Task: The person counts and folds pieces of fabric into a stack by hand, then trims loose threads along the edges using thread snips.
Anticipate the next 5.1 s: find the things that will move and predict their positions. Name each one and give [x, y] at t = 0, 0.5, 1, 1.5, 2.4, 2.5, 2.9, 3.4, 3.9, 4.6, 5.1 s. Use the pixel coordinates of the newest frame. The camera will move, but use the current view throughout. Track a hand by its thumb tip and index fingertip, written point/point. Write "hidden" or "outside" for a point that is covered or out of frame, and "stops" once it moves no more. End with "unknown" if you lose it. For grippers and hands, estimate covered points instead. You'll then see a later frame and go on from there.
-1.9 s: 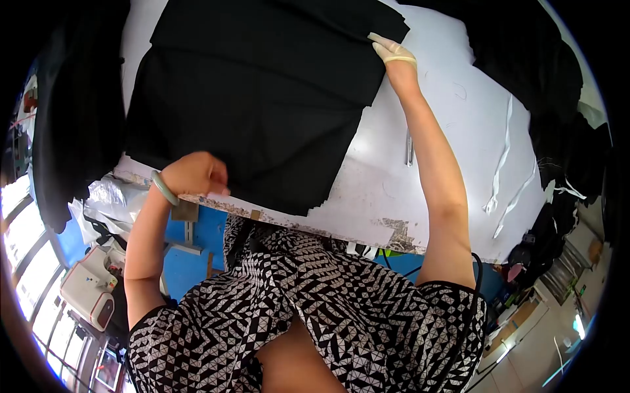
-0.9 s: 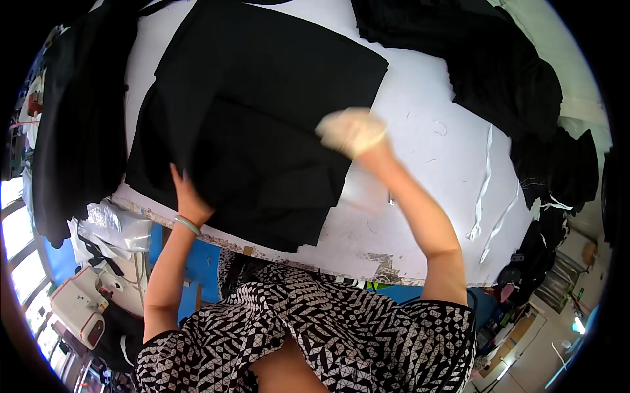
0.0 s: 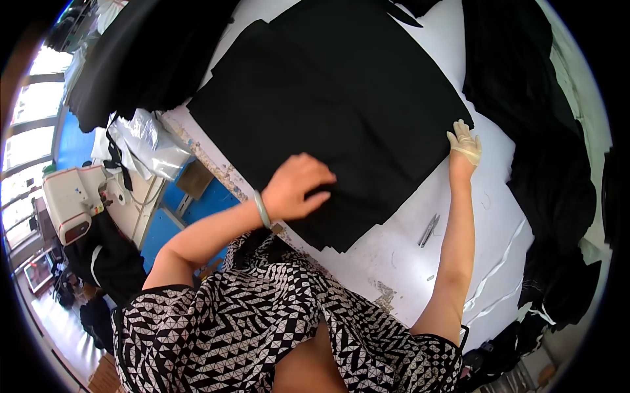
stack of black fabric pieces: [333, 123] [327, 126] [329, 114] [354, 122] [348, 133] [346, 127] [357, 128] [346, 141] [347, 142] [346, 144] [342, 145]
left hand: [325, 200]/[330, 187] [290, 153]/[285, 150] [316, 217]/[322, 222] [314, 241]/[332, 233] [234, 133]/[244, 131] [218, 119]/[226, 116] [235, 89]/[231, 78] [235, 82]/[230, 81] [241, 83]/[235, 79] [245, 81]/[244, 70] [249, 85]/[248, 70]
right hand: [450, 134]/[456, 124] [450, 131]/[453, 124] [439, 144]/[440, 131] [430, 142]/[435, 133] [443, 136]/[462, 125] [450, 135]/[468, 126] [439, 208]/[435, 204] [377, 235]/[386, 237] [370, 238]/[381, 239] [374, 238]/[383, 240] [379, 240]/[391, 240]

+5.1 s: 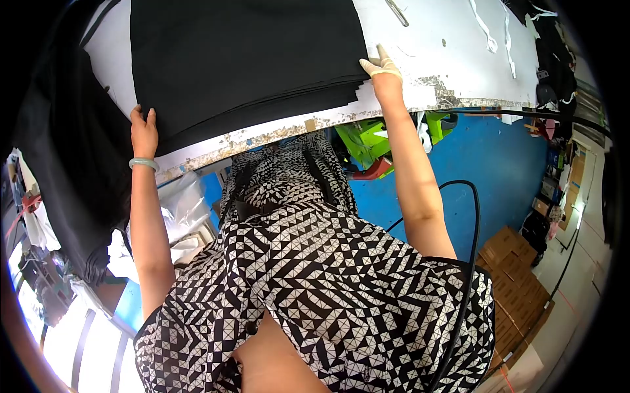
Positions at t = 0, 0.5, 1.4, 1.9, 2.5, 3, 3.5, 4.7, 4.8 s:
stack of black fabric pieces: [244, 44] [245, 51] [247, 66] [246, 70] [241, 63] [233, 58] [232, 66] [220, 63] [212, 78]
left hand: [151, 107]/[140, 106] [149, 105]/[152, 107] [165, 114]/[149, 109] [232, 131]/[247, 100] [218, 102]/[220, 86] [94, 83]/[104, 51] [180, 162]/[179, 153] [228, 145]/[230, 152] [232, 139]/[234, 144]
right hand: [359, 59]/[369, 52] [353, 48]/[355, 54] [353, 64]/[357, 53] [352, 63]/[355, 53] [314, 108]/[309, 61] outside [336, 122]/[326, 104] outside [265, 6]/outside

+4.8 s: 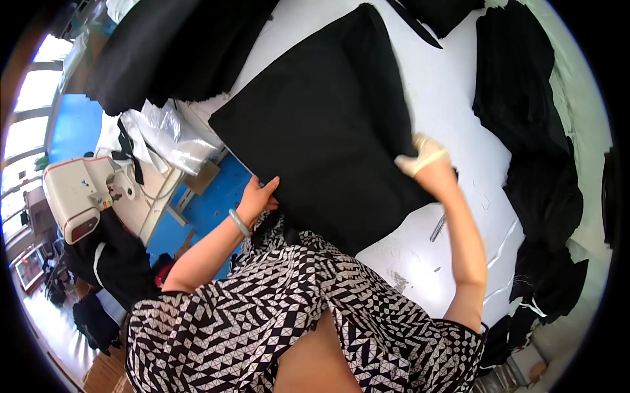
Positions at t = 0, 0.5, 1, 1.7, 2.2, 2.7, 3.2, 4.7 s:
stack of black fabric pieces: [323, 138] [329, 148] [387, 117] [398, 103] [362, 125] [352, 126] [357, 119] [362, 117]
left hand: [277, 177]/[272, 176] [298, 148]/[293, 145] [335, 143]/[348, 108] [258, 115]/[261, 114] [249, 121]/[263, 128] [234, 120]/[243, 121] [236, 116]/[242, 116] [214, 81]/[216, 78]
right hand: [402, 158]/[408, 131] [400, 195]/[414, 175] [404, 187]/[410, 172] [428, 162]/[435, 156] [384, 181]/[387, 170] [413, 164]/[418, 155] [400, 176]/[402, 170] [402, 173]/[403, 169]

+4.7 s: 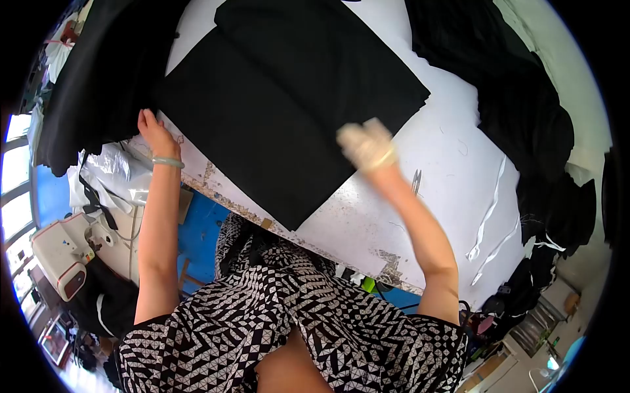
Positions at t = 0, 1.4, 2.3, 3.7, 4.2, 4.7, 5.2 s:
stack of black fabric pieces: [293, 96] [288, 102] [289, 100] [290, 118] [283, 102] stops
left hand: [144, 112]/[148, 107] [287, 249]/[293, 242] [222, 117]/[212, 94] [226, 133]/[222, 117] [251, 126]/[252, 112] [172, 115]/[157, 106] [267, 255]/[283, 243]
right hand: [356, 142]/[356, 137] [365, 131]/[371, 119] [323, 174]/[322, 169] [375, 108]/[381, 98] [377, 112]/[379, 103] [358, 126]/[356, 116] [386, 110]/[390, 98]

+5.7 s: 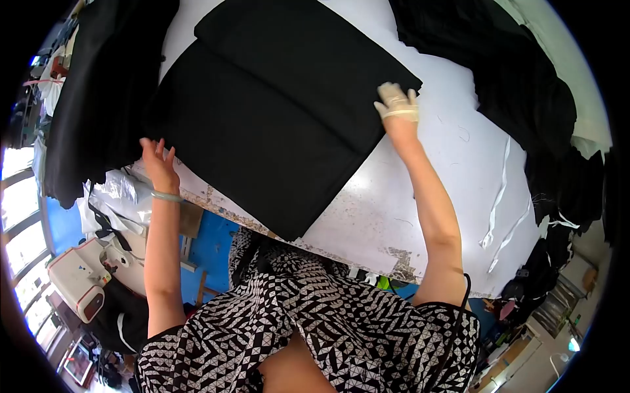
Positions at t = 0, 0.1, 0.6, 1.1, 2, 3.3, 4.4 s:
stack of black fabric pieces: [283, 103] [281, 103] [281, 120] [274, 117] [273, 110] [271, 103] [284, 107]
left hand: [140, 142]/[147, 137] [152, 141]/[146, 139] [159, 139]/[168, 131] [190, 146]/[179, 133] [219, 99]/[200, 81] [198, 64]/[197, 66] [280, 210]/[285, 196]
right hand: [376, 103]/[376, 96] [346, 137]/[342, 132] [320, 169]/[315, 165] [340, 147]/[340, 135] [375, 90]/[370, 91] [367, 102]/[363, 98] [391, 105]/[405, 90]

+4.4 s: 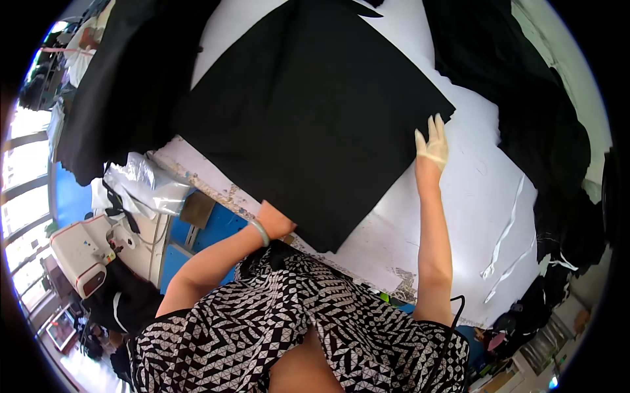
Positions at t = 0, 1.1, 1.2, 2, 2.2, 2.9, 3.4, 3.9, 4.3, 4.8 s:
stack of black fabric pieces: [317, 120] [357, 130] [357, 135] [332, 141] [331, 134] [317, 170] [359, 5] hidden outside hidden
left hand: [299, 217]/[305, 204] [274, 84]/[267, 86] [274, 100]/[268, 99] [228, 104]/[232, 103] [226, 114]/[220, 110] [283, 137]/[275, 106] outside unknown
right hand: [417, 133]/[432, 119] [400, 216]/[403, 211] [406, 219]/[410, 213] [408, 197]/[411, 189] [403, 205]/[409, 204] [411, 180]/[413, 168] [511, 98]/[519, 91] outside outside unknown

